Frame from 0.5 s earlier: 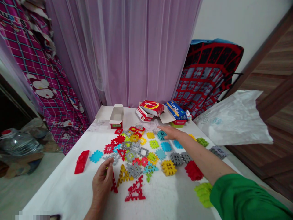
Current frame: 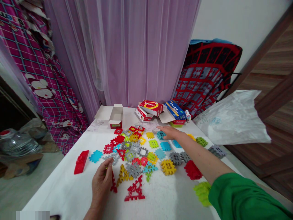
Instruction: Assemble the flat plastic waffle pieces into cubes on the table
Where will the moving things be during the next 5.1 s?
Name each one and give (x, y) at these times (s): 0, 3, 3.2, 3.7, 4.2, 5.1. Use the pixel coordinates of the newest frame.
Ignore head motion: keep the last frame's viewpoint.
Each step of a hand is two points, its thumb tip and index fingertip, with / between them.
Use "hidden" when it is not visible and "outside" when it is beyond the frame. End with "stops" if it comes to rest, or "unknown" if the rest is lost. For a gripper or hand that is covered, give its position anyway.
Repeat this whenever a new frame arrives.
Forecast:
left hand: (111, 164)/(112, 160) (111, 164)/(112, 159) (111, 164)/(112, 159) (111, 164)/(112, 159) (111, 163)/(112, 158) (113, 176)/(115, 169)

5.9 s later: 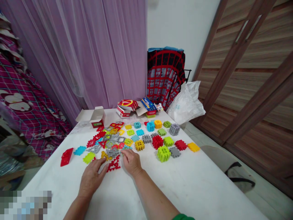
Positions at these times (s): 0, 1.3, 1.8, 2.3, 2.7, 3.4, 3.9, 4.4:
red triangular waffle piece: (114, 164) (113, 161) (112, 155) (113, 154) (113, 156) (115, 157) stops
left hand: (108, 164)/(106, 160) (106, 164)/(104, 155) (108, 157)/(107, 152) (110, 161)/(113, 160) (111, 161)/(114, 157) (112, 162)/(114, 156) (113, 158)/(113, 152) (116, 151)/(115, 147)
right hand: (125, 155)/(118, 152) (124, 155)/(120, 155) (127, 151)/(125, 150) (126, 154)/(122, 151) (125, 155)/(122, 151) (125, 153)/(123, 151) (126, 152)/(122, 150) (125, 152)/(120, 151)

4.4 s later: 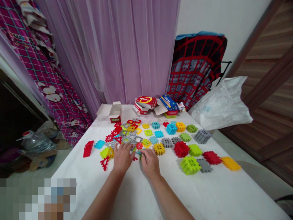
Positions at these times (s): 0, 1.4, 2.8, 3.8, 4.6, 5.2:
gray waffle piece: hidden (131, 153) (133, 154) (134, 154) (134, 155) (133, 159)
left hand: (133, 151)/(133, 146) (126, 151)/(126, 154) (131, 154)/(129, 154) (130, 154)/(130, 154) (131, 154)/(131, 155) (132, 156)/(132, 159)
right hand: (143, 154)/(139, 152) (140, 156)/(138, 150) (138, 158)/(134, 151) (136, 159)/(136, 152) (134, 161)/(136, 154) (135, 165)/(130, 152)

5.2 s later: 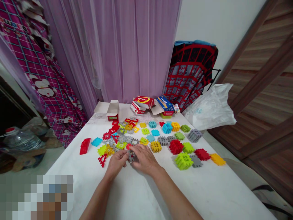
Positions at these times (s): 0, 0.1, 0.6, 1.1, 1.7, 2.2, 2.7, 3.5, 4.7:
gray waffle piece: (131, 156) (132, 156) (151, 138) (163, 138) (162, 139) (163, 139) (162, 139) (162, 140) (160, 138)
left hand: (130, 153)/(130, 156) (131, 153)/(130, 156) (125, 150)/(128, 151) stops
right hand: (133, 162)/(128, 149) (134, 161)/(128, 149) (152, 143)/(147, 129) (165, 141)/(158, 131) (164, 143)/(158, 133) (164, 143)/(158, 132) (165, 145)/(157, 133) (166, 146)/(156, 134) (165, 143)/(155, 134)

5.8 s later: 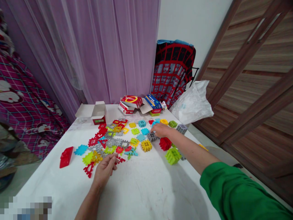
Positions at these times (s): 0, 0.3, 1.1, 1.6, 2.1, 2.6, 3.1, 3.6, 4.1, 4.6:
gray waffle piece with square hole: (125, 144) (125, 144) (125, 144) (122, 143) (124, 148) (119, 153) (118, 154) (118, 156) (152, 134) (152, 135)
left hand: (118, 156)/(118, 156) (117, 156)/(118, 156) (103, 152)/(106, 150) (105, 152)/(106, 149) (111, 153)/(112, 150) (115, 154)/(115, 155) (115, 155)/(115, 155) (117, 155)/(116, 158) (115, 154)/(116, 155) (115, 154)/(116, 154)
right hand: (157, 133)/(150, 133) (157, 134)/(150, 134) (127, 148)/(124, 146) (124, 147)/(123, 147) (129, 144)/(126, 146) (124, 147)/(121, 148) (120, 158)/(116, 148) (121, 162)/(117, 152) (154, 138)/(150, 129) (155, 140)/(150, 131)

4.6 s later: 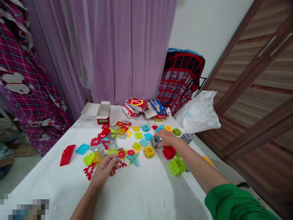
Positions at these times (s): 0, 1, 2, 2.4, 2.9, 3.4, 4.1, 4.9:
gray window waffle piece: (113, 145) (113, 145) (113, 145) (119, 144) (119, 142) (117, 158) (119, 159) (146, 140)
left hand: (118, 157)/(118, 157) (117, 157)/(117, 157) (107, 153)/(108, 157) (115, 154)/(112, 149) (115, 154)/(115, 154) (113, 155)/(114, 156) (116, 156)/(115, 157) (115, 156)/(117, 156)
right hand: (158, 146)/(153, 137) (159, 147)/(153, 138) (133, 147)/(130, 140) (122, 145)/(121, 146) (125, 144)/(123, 144) (127, 158)/(119, 159) (121, 165)/(119, 153) (147, 147)/(144, 135)

